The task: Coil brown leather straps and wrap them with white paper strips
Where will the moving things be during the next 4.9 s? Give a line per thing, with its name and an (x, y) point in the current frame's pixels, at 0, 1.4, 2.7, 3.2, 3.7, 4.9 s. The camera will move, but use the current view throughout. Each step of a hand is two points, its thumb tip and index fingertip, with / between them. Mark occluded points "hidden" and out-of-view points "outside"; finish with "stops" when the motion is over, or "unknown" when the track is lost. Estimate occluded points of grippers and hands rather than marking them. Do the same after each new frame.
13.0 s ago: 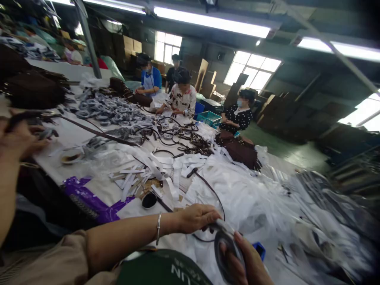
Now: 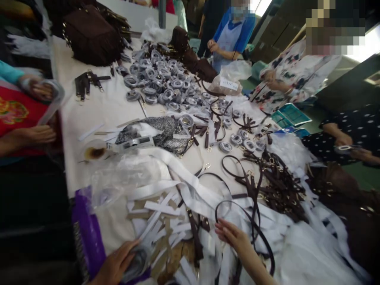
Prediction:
right hand: (226, 226)/(221, 218) (157, 262)/(159, 266) unknown

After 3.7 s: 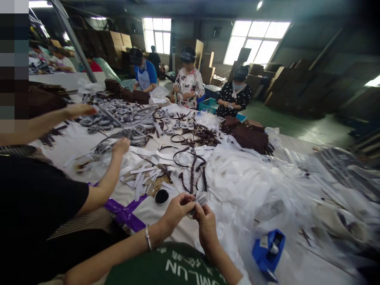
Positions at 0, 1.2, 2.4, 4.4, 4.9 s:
coiled strap in translucent sleeve: (200, 201) (215, 209) (221, 212) (173, 136) hidden
white paper strip: (201, 199) (210, 211) (219, 214) hidden hidden
left hand: (196, 203)/(195, 200) (207, 216)/(208, 216) (219, 219)/(215, 220) (165, 131)/(169, 136) (188, 157)/(186, 159)
right hand: (197, 204)/(194, 205) (209, 216)/(206, 216) (278, 284)/outside (218, 193)/(218, 191) unknown

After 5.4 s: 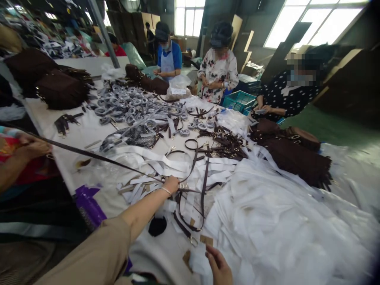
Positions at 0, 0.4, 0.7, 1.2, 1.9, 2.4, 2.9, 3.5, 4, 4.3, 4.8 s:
brown leather strap with gold clasps: (199, 207) (233, 205) (254, 259) outside outside outside outside outside outside outside outside
left hand: (182, 182)/(182, 184) (228, 251)/(231, 240) (166, 238)/(164, 240) (173, 240)/(175, 242) outside outside outside outside outside outside outside
right hand: (211, 252)/(209, 248) (194, 272)/(199, 250) unknown

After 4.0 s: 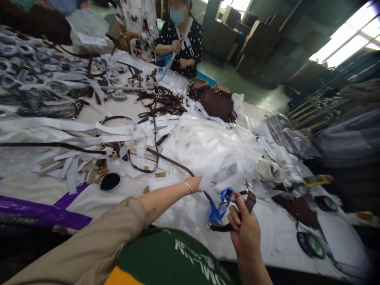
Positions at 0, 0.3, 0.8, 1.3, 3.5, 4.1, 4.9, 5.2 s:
brown leather strap with gold clasps: (248, 203) (234, 194) (173, 187) (151, 187) hidden (155, 118) (166, 149) (175, 142)
translucent white strap sleeve: (208, 180) (202, 184) (160, 194) (120, 194) (124, 215) (124, 214) (119, 221) (124, 215)
left hand: (201, 191)/(202, 183) (190, 181)/(188, 187) (157, 202)/(156, 205) (99, 180)/(107, 183) (121, 224)/(135, 212) (120, 219)/(133, 207) (118, 234)/(133, 219) (113, 223)/(129, 218)
right hand: (239, 199)/(236, 195) (223, 194)/(220, 190) (160, 191)/(167, 193) (132, 195)/(140, 197) unknown

